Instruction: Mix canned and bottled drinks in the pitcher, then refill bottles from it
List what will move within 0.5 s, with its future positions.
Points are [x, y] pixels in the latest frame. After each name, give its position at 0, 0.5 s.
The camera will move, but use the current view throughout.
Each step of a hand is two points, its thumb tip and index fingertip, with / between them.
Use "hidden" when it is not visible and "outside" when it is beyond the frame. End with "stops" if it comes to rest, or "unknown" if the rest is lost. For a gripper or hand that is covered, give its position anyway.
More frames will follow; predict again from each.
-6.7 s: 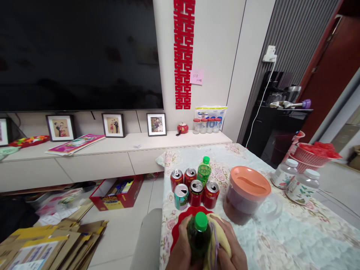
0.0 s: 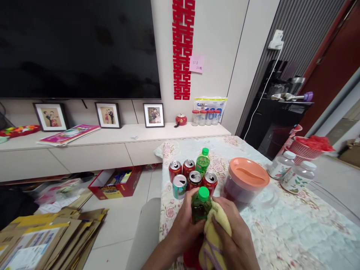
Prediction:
yellow cloth with purple trim: [216, 232] [215, 223]
right hand: [216, 216]/[211, 202] [215, 207]/[213, 195]

